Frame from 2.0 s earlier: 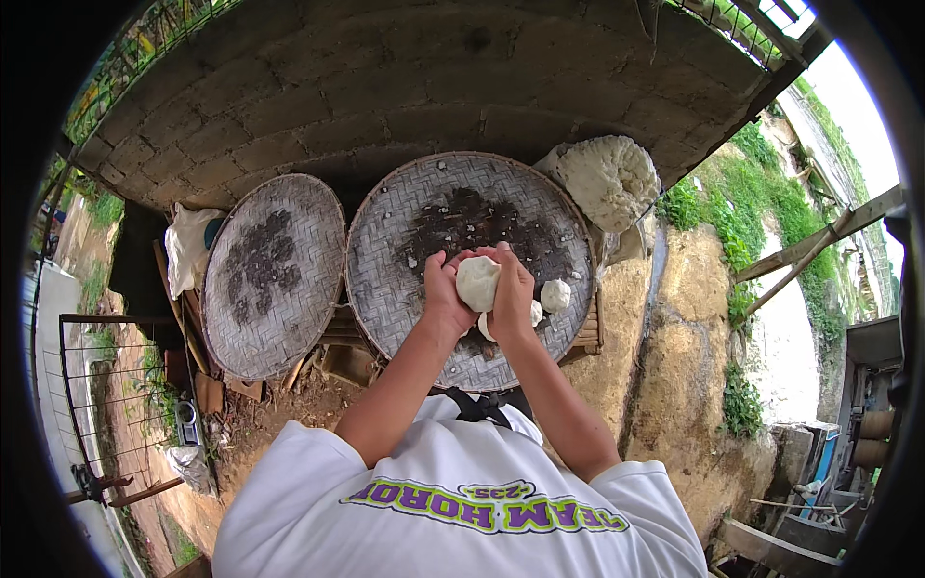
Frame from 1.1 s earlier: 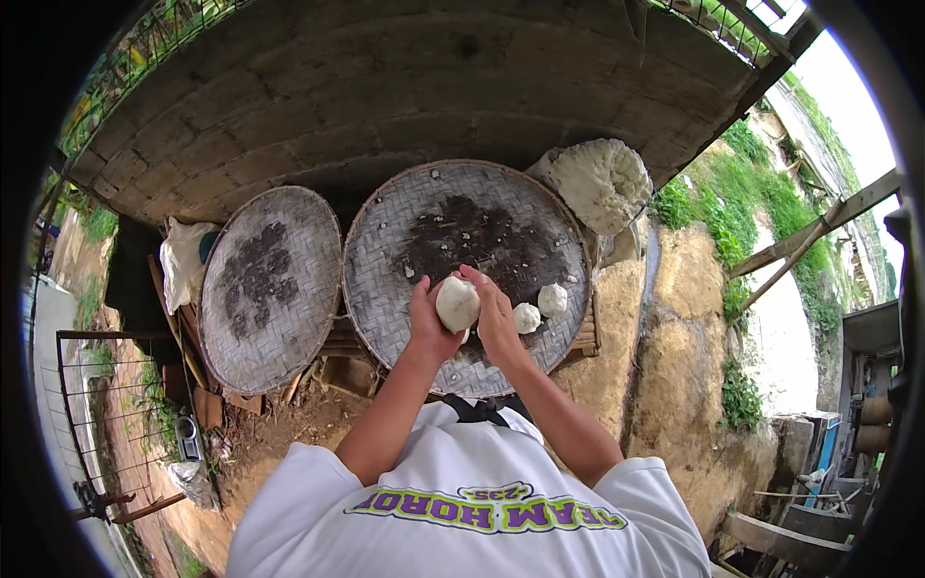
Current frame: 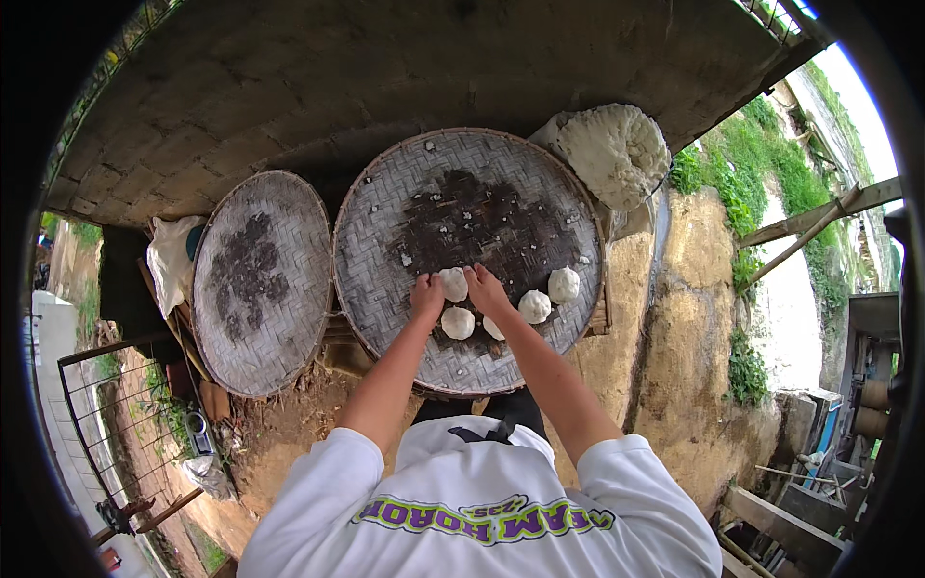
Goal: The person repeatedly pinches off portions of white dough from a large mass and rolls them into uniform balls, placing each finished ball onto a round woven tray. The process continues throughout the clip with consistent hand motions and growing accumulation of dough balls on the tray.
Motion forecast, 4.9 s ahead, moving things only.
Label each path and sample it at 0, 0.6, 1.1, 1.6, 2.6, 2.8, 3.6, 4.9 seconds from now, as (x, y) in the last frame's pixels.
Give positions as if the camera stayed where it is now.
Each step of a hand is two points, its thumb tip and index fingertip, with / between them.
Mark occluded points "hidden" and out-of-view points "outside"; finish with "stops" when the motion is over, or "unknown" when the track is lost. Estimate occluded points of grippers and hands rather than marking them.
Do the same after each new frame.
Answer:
left hand: (436, 272)/(434, 273) (449, 287)/(427, 269) (424, 312)/(409, 311) (427, 312)/(417, 313) (535, 233)/(522, 231) (543, 241)/(532, 240) (501, 272)/(497, 273) (552, 182)/(570, 181)
right hand: (470, 264)/(474, 263) (621, 194)/(630, 185) (592, 178)/(602, 151) (589, 175)/(604, 153) (618, 163)/(623, 153) (600, 184)/(609, 164) (605, 176)/(609, 160) (628, 161)/(611, 158)

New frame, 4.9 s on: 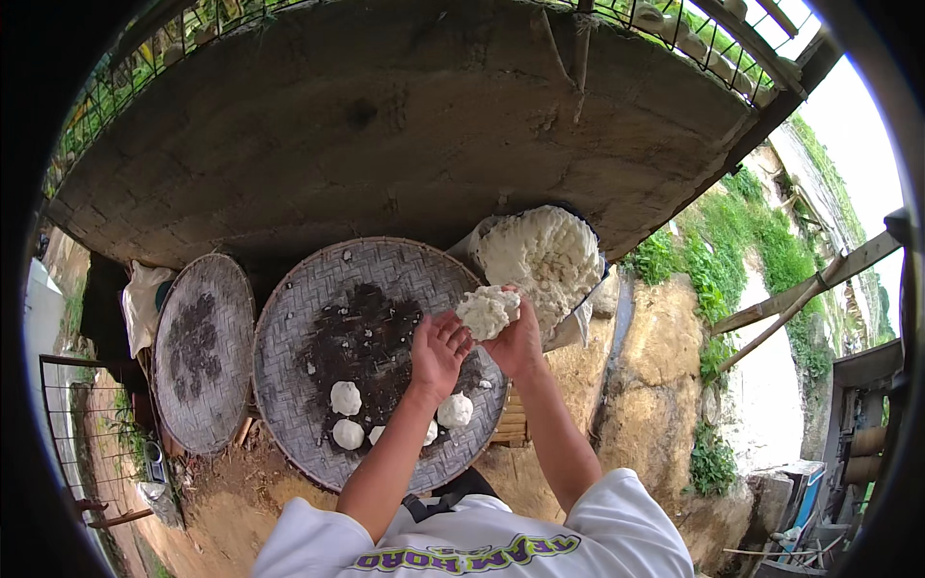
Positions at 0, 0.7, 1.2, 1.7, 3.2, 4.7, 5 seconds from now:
white dough ball: (487, 311) (347, 410) (344, 427) (333, 425) (327, 442) (335, 432) (349, 434)
left hand: (427, 317)/(453, 312) (314, 410)/(350, 381) (316, 405)/(347, 401) (304, 396)/(348, 409) (287, 409)/(333, 414) (296, 399)/(337, 399) (296, 395)/(336, 400)
right hand: (520, 290)/(502, 285) (319, 434)/(327, 394) (336, 479)/(359, 372) (282, 466)/(298, 418) (327, 449)/(318, 419) (327, 452)/(318, 428) (331, 441)/(321, 421)

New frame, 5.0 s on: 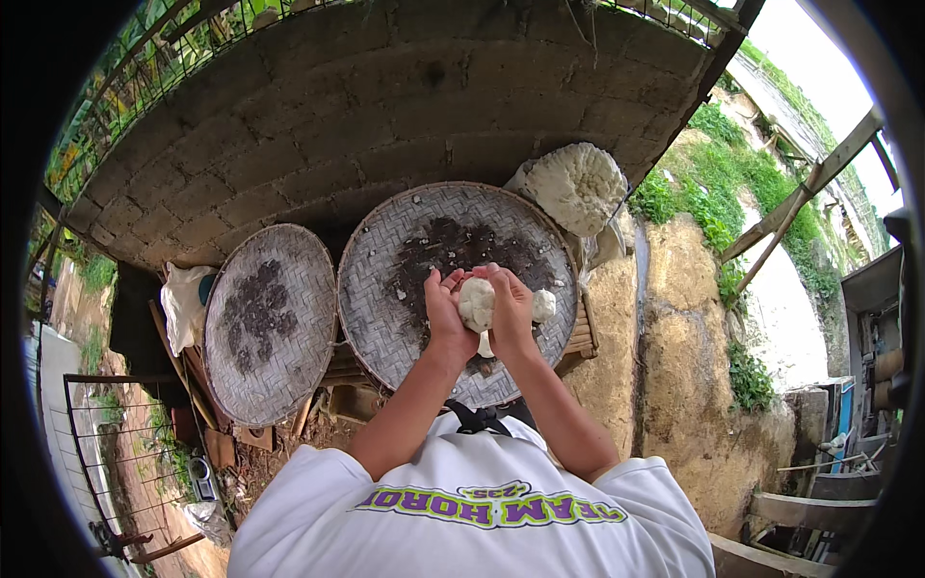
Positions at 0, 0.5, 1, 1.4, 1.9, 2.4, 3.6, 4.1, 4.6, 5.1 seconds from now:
white dough ball: (477, 303) (476, 306) (468, 317) (463, 318) (482, 313) (488, 343) (478, 301) stops
left hand: (429, 269)/(468, 266) (429, 271)/(462, 268) (442, 270)/(479, 270) (445, 269)/(489, 274) (461, 266)/(502, 276) (463, 313)/(482, 323) (431, 353)/(439, 357) (451, 360)/(458, 367) (453, 346)/(460, 353) (451, 342)/(459, 349)
right hand: (483, 281)/(465, 275) (502, 280)/(473, 277) (485, 293)/(471, 278) (485, 286)/(468, 270) (496, 283)/(481, 280) (483, 328)/(489, 321) (561, 225)/(562, 209) (550, 202)/(547, 195) (576, 212)/(579, 197) (572, 236)/(563, 210)

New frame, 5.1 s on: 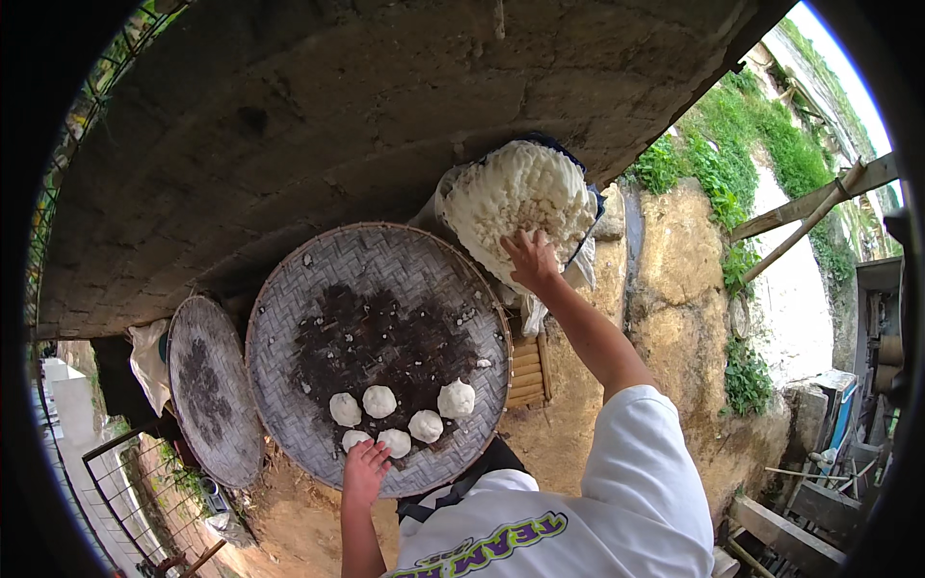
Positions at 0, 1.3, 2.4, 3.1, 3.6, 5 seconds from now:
white dough ball: hidden hidden (360, 425) (330, 477) (326, 491) (311, 496)
left hand: (358, 444)/(371, 443) (362, 448)/(374, 446) (347, 389)/(370, 378) (291, 458)/(330, 444) (268, 474)/(297, 445) (271, 457)/(307, 456)
right hand: (516, 276)/(502, 240) (530, 263)/(523, 227) (352, 452)/(347, 413) (323, 488)/(311, 463) (325, 487)/(328, 457) (304, 499)/(296, 469)

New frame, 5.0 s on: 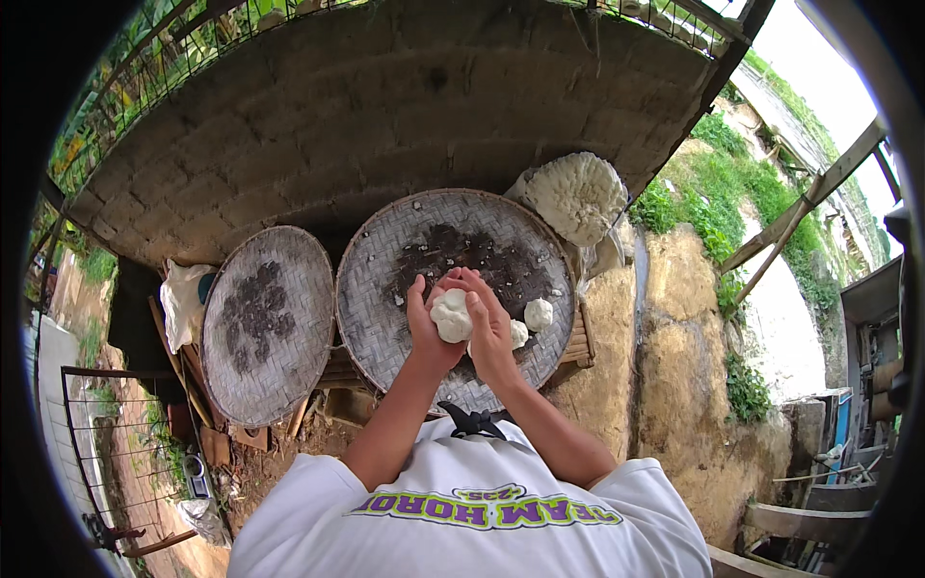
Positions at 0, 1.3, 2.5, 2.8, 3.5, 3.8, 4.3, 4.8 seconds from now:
white dough ball: (452, 315) (461, 329) (457, 353) (457, 354) (510, 306) (498, 302) (502, 297) (505, 296)
left hand: (418, 277)/(460, 274) (444, 275)/(484, 287) (437, 308)/(474, 310) (436, 321)/(463, 320) (419, 357)/(425, 359) (392, 383)/(400, 386) (416, 372)/(424, 376) (440, 363)/(445, 370)
right hand: (469, 286)/(461, 269) (490, 299)/(476, 279) (477, 322)/(464, 311) (467, 319)/(462, 312) (497, 314)/(506, 298) (494, 317)/(488, 296) (496, 296)/(491, 277) (597, 179)/(606, 167)

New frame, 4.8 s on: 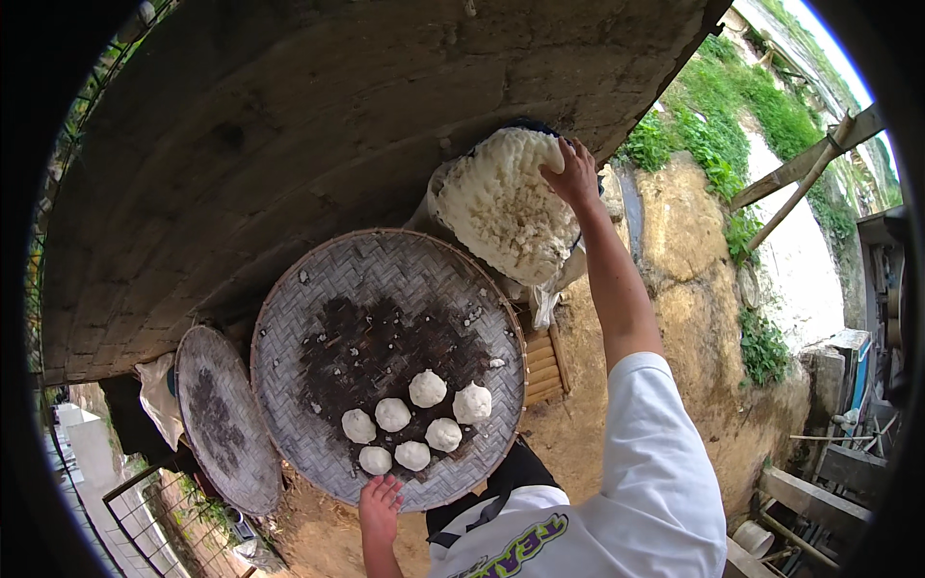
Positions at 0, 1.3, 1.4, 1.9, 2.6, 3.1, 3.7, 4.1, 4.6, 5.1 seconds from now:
rough white dough lump: hidden hidden hidden hidden (583, 171) (489, 298) (397, 434) (366, 477) (353, 506) (324, 534)
thin straw-like twig: hidden hidden hidden hidden hidden (445, 277) (337, 417) (292, 476) hidden hidden
left hand: (368, 482)/(381, 478) (373, 456)/(385, 452) (372, 457)/(384, 453) (368, 447)/(381, 442) (441, 368)/(455, 359) (408, 314)/(441, 293) (347, 428)/(361, 415) (297, 484)/(306, 475) (312, 540)/(307, 537) (297, 502)/(329, 489)
right hand: (543, 165)/(557, 140) (540, 213)/(539, 187) (540, 212)/(541, 185) (553, 170)/(562, 168) (580, 154)/(581, 163) (516, 256)/(482, 253) (396, 401)/(378, 394) (365, 453)/(346, 441) (355, 489)/(334, 475) (312, 563)/(298, 527)

